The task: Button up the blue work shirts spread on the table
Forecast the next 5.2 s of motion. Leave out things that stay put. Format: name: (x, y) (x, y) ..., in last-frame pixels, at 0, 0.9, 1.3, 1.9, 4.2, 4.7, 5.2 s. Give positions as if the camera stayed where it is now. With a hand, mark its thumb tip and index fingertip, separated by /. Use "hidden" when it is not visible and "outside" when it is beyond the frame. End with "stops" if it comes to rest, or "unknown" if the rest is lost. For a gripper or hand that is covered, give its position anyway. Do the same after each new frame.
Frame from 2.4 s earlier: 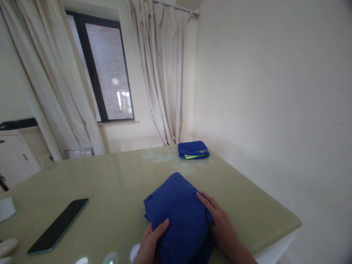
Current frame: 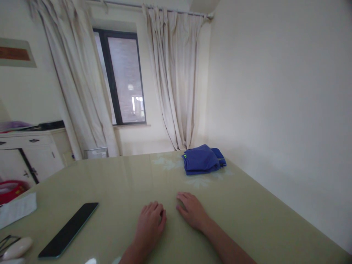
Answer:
blue work shirt with reflective stripes: (201, 160) (201, 160) (201, 160) (201, 159) (165, 213) (162, 216) (176, 215)
left hand: (162, 209)/(163, 215) (162, 214)/(163, 205) (164, 214)/(165, 210) (167, 220)/(171, 208) (146, 199)/(147, 189) (172, 225)/(173, 205) (148, 208)/(147, 197)
right hand: (178, 206)/(175, 197) (202, 173)/(199, 166) (200, 173)/(198, 171) (197, 172)/(194, 172) (160, 243)/(161, 207) (174, 203)/(176, 190) (213, 187)/(208, 186)

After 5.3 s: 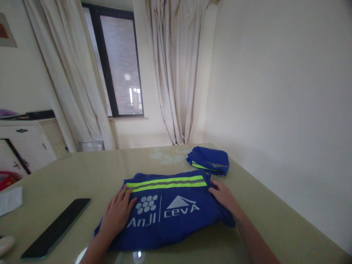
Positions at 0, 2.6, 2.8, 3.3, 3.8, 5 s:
blue work shirt with reflective stripes: (168, 209) (210, 245) (189, 240) (184, 239) outside (167, 218)
right hand: (210, 187)/(206, 183) (194, 161)/(187, 161) (172, 147)/(162, 145) (195, 208)/(193, 190) (197, 207)/(191, 198) (189, 186)/(190, 180)

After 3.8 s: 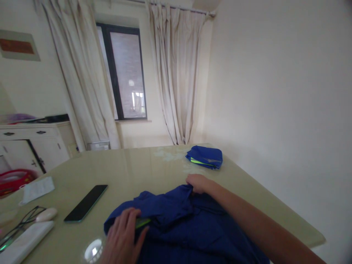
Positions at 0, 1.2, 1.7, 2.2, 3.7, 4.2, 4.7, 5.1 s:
blue work shirt with reflective stripes: (181, 226) (169, 198) (169, 192) (170, 193) (162, 195) (164, 182) (162, 178) (161, 180)
left hand: (140, 224)/(135, 209) (132, 179)/(130, 173) (163, 194)/(163, 183) (162, 197)/(161, 186) (161, 181)/(162, 176) (158, 182)/(160, 185) (159, 198)/(162, 202) (157, 195)/(157, 204)
right hand: (194, 194)/(189, 187) (187, 178)/(188, 174) (198, 170)/(194, 169) (173, 190)/(173, 180) (157, 222)/(157, 212) (156, 213)/(157, 201) (163, 212)/(163, 204) (163, 204)/(164, 204)

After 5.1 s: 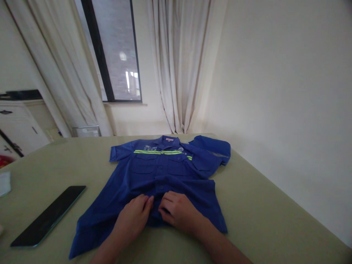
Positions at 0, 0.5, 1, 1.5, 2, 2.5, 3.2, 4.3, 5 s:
blue work shirt with reflective stripes: (157, 185) (158, 184) (158, 184) (157, 184) (158, 184) (158, 184) (159, 184) (158, 192) (158, 192)
left hand: (152, 198)/(151, 208) (159, 201)/(159, 196) (161, 198)/(159, 197) (159, 198)/(155, 198) (160, 197)/(158, 206) (161, 202)/(163, 203) (163, 205)/(163, 210) (159, 197)/(153, 193) (159, 195)/(155, 199)
right hand: (160, 211)/(160, 211) (159, 206)/(162, 206) (160, 203)/(163, 204) (158, 204)/(162, 204) (160, 202)/(161, 203) (160, 204)/(161, 205) (159, 206)/(164, 205) (162, 203)/(159, 202) (159, 206)/(157, 203)

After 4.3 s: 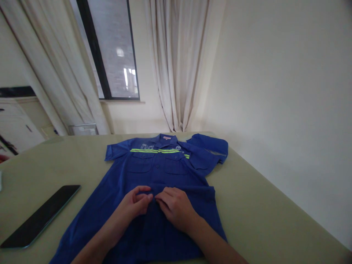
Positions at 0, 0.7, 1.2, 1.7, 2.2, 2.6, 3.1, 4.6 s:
blue work shirt with reflective stripes: (154, 191) (154, 191) (154, 190) (153, 192) (153, 194) (152, 195) (150, 196) (155, 202)
left hand: (154, 196)/(150, 191) (155, 194)/(152, 198) (156, 196)/(155, 197) (154, 199)/(151, 199) (155, 191)/(151, 186) (155, 197)/(153, 188) (152, 190)/(153, 191) (153, 182)/(154, 185)
right hand: (159, 201)/(155, 201) (155, 204)/(153, 201) (156, 200)/(157, 202) (161, 193)/(156, 185) (156, 194)/(153, 190) (153, 196)/(154, 193) (153, 194)/(154, 195) (159, 187)/(159, 186)

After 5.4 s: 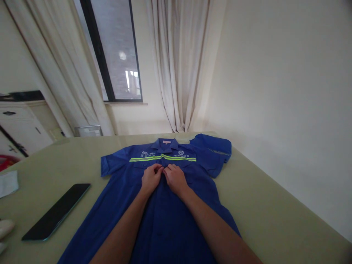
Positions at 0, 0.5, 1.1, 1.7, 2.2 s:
left hand: (162, 167)/(163, 167) (158, 164)/(161, 163) (162, 160)/(161, 160) (161, 159)/(163, 155) (161, 157)/(162, 159)
right hand: (164, 171)/(164, 173) (162, 170)/(164, 167) (160, 175)/(160, 163) (160, 173)/(164, 159) (159, 175)/(160, 160)

